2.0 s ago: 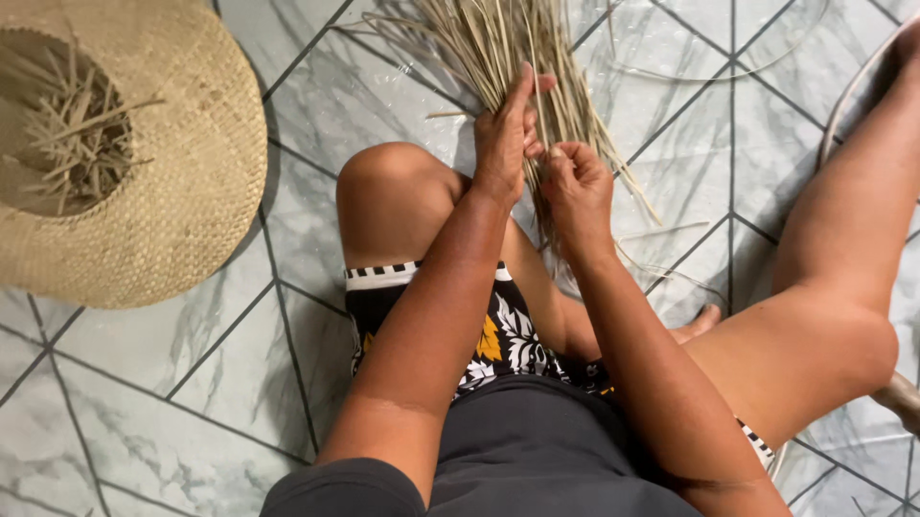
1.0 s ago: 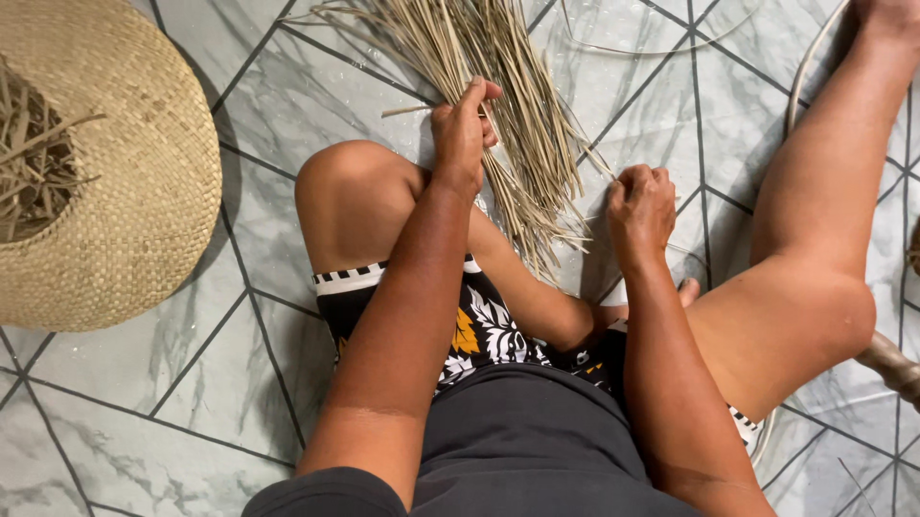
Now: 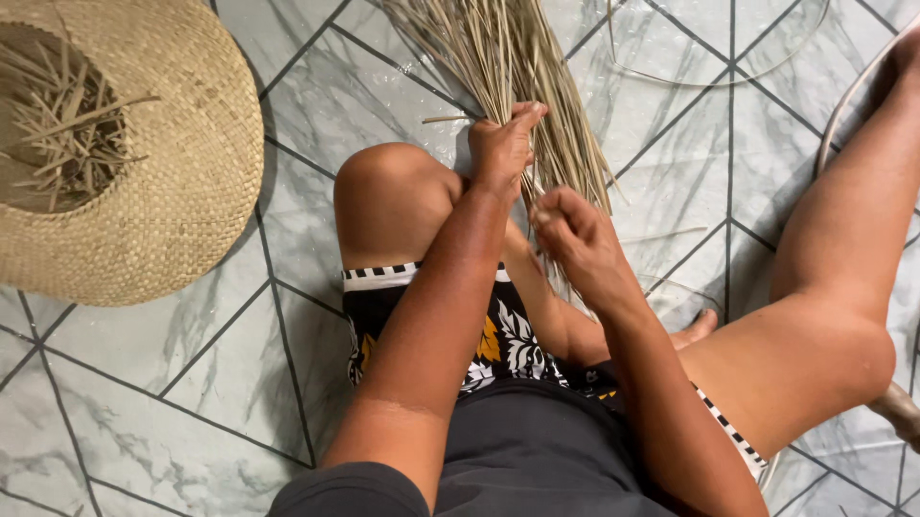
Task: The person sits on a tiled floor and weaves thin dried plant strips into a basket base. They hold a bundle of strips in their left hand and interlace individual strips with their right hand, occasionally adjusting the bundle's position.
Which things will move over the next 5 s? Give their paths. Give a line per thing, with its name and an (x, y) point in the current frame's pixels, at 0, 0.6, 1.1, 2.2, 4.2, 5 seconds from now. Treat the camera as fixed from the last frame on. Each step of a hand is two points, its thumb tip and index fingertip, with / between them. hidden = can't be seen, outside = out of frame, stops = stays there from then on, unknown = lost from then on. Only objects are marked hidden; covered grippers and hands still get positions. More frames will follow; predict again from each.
bundle of dried plant strips: (497, 109) (480, 108) (507, 99) (520, 111) (505, 83) (492, 101)
thin dried plant strip: (529, 180) (762, 275) hidden hidden hidden hidden
left hand: (540, 107)/(539, 110) (518, 103)/(505, 125) (520, 65)/(565, 99) (571, 104)/(563, 103) (511, 71)/(564, 103) (512, 94)/(537, 103)
right hand: (541, 212)/(529, 219) (701, 399)/(683, 369) outside (600, 146)/(602, 145) (563, 167)/(565, 169) (595, 130)/(589, 133)

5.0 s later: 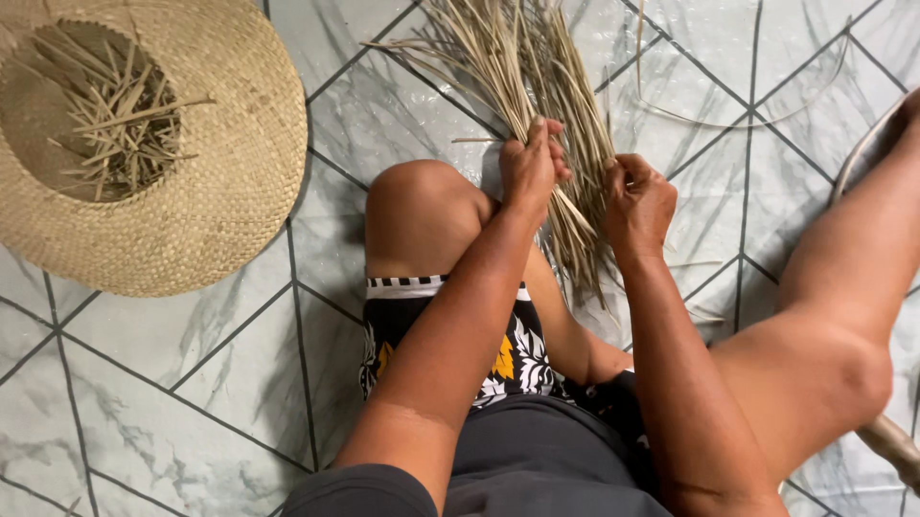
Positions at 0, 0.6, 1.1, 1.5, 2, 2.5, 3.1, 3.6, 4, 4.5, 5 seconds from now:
bundle of dried plant strips: (520, 126) (551, 134) (543, 130) (538, 124) (514, 132) (534, 131) (530, 130) (550, 134) (524, 132) stops
left hand: (540, 121)/(563, 132) (603, 125)/(594, 123) (590, 127)/(586, 128) (585, 130)/(575, 132) (552, 120)/(540, 150) (585, 121)/(570, 126) (555, 104)/(574, 123) (600, 122)/(581, 141) (568, 123)/(555, 132) (551, 114)/(523, 136) (544, 118)/(541, 128)
right hand: (616, 160)/(610, 163) (624, 162)/(604, 160) (591, 146)/(572, 153) (585, 145)/(573, 159) (606, 299)/(604, 320) (653, 364)/(644, 384) (598, 140)/(601, 146) (614, 150)/(602, 155) (585, 190)/(575, 190) (633, 325)/(616, 331) (595, 165)/(590, 165)

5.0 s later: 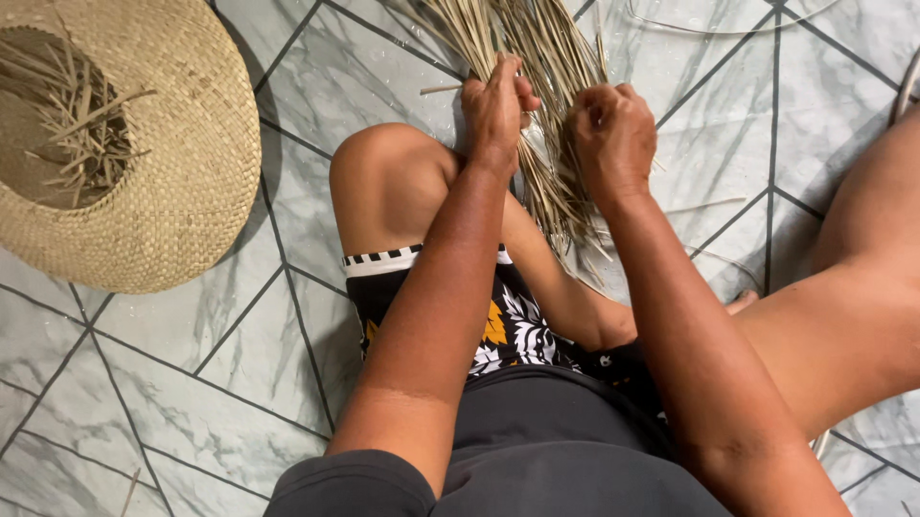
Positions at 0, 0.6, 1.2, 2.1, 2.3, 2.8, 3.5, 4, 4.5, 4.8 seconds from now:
bundle of dried plant strips: (489, 75) (511, 76) (484, 75) (495, 80) (502, 75) (521, 78) (482, 71) (500, 74) (506, 68) (518, 72)
left hand: (512, 59)/(514, 71) (561, 51)/(547, 78) (512, 48)/(533, 72) (515, 54)/(538, 77) (538, 45)/(522, 82) (575, 67)/(540, 78) (532, 53)/(529, 55) (535, 65)/(534, 90) (535, 42)/(544, 78) (573, 52)/(559, 72)
right hand: (583, 106)/(577, 107) (581, 116)/(572, 112) (540, 160)/(538, 178) (599, 119)/(599, 116) (605, 120)/(600, 116) (590, 123)/(588, 128) (600, 245)/(598, 256) (596, 89)/(583, 86) (614, 79)/(616, 82) (593, 99)/(583, 99)

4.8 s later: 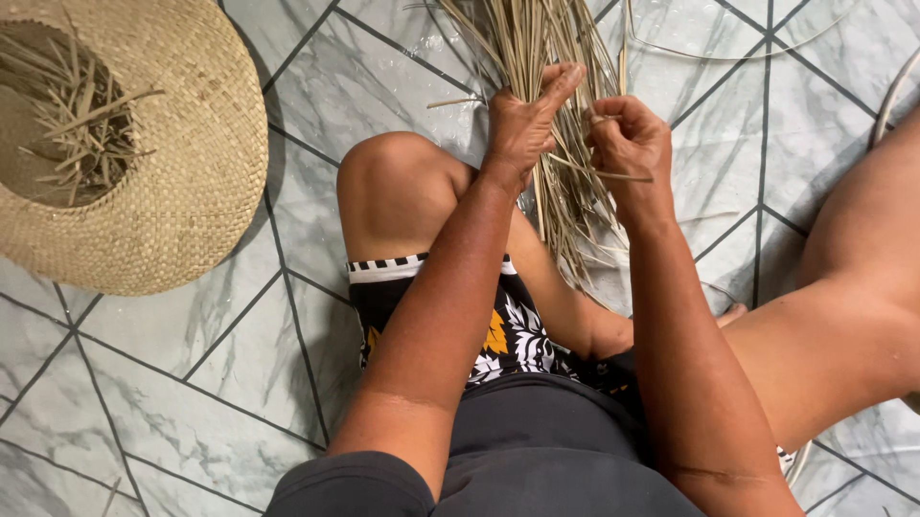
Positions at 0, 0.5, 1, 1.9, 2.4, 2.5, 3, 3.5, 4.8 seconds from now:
bundle of dried plant strips: (526, 89) (511, 85) (507, 83) (519, 91) (531, 93) (533, 94) (533, 95) (505, 93) (528, 96)
left hand: (581, 72)/(566, 90) (565, 69)/(560, 68) (537, 75)/(535, 99) (572, 78)/(560, 83) (582, 73)/(557, 94) (588, 81)/(570, 90) (588, 81)/(583, 81) (536, 69)/(545, 76) (583, 86)/(564, 90)
right hand: (598, 118)/(589, 117) (609, 134)/(592, 140) (654, 169)/(644, 162) (643, 134)/(636, 146) (606, 138)/(599, 142) (597, 134)/(587, 135) (577, 109)/(576, 123) (605, 231)/(601, 253) (582, 126)/(572, 131)

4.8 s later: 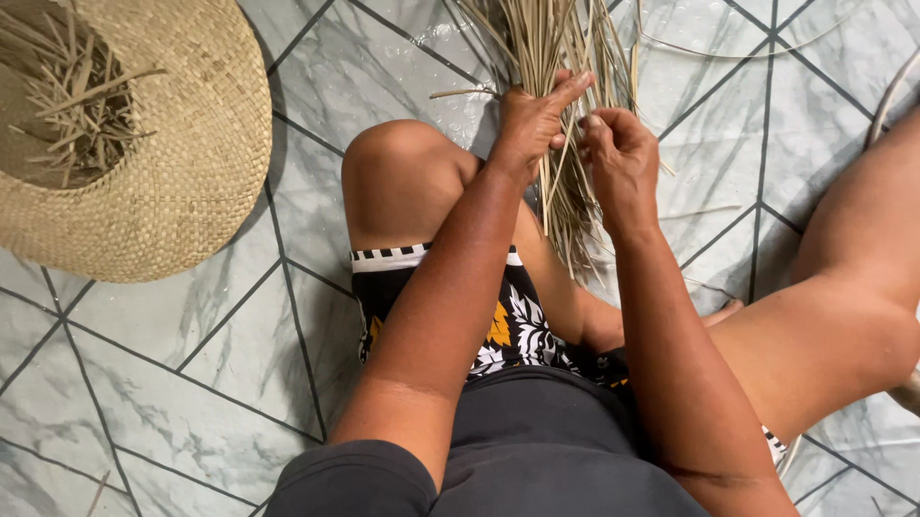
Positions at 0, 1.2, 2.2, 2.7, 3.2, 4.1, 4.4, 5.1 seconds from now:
bundle of dried plant strips: (538, 86) (531, 89) (513, 75) (532, 81) (517, 86) (503, 84) (516, 83) (523, 82)
left hand: (594, 77)/(573, 81) (580, 60)/(591, 70) (537, 69)/(554, 88) (590, 68)/(585, 76) (564, 76)/(556, 91) (541, 63)/(549, 73) (553, 52)/(570, 64) (560, 49)/(570, 75)
right hand: (591, 117)/(581, 122) outside (631, 110)/(639, 105) (598, 98)/(600, 97) (560, 163)/(549, 166) unknown

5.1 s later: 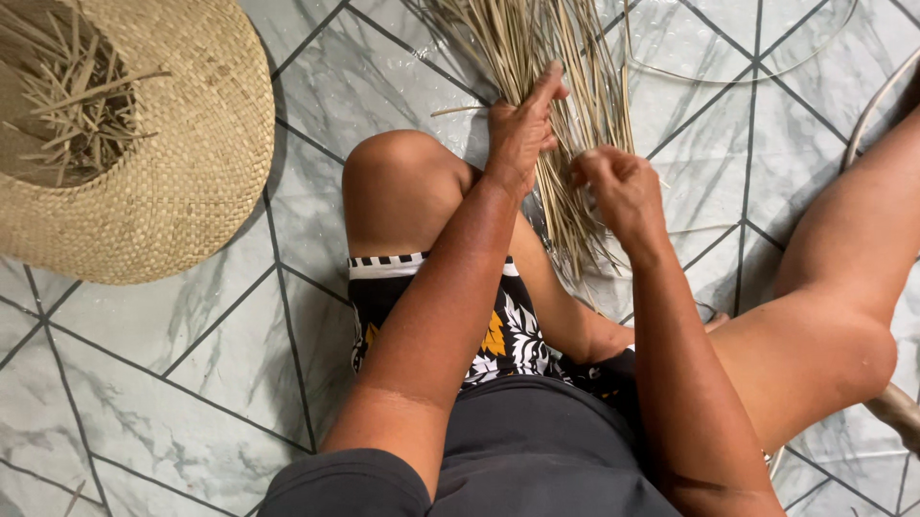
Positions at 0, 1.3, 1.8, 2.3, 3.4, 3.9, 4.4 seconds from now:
bundle of dried plant strips: (519, 98) (536, 106) (512, 105) (533, 99) (525, 105) (510, 106) (498, 106)
thin dried plant strip: hidden (574, 127) (685, 115) hidden hidden hidden hidden
left hand: (555, 68)/(564, 92) (582, 98)/(561, 105) (546, 89)/(548, 107) (575, 77)/(588, 87) (568, 101)/(558, 108) (547, 101)/(543, 107) (539, 95)/(526, 120)
right hand: (595, 151)/(576, 167) (595, 131)/(587, 140) (703, 206)/(701, 211) outside/(790, 145) (585, 150)/(566, 159) (605, 240)/(583, 239) (894, 330)/(900, 312)

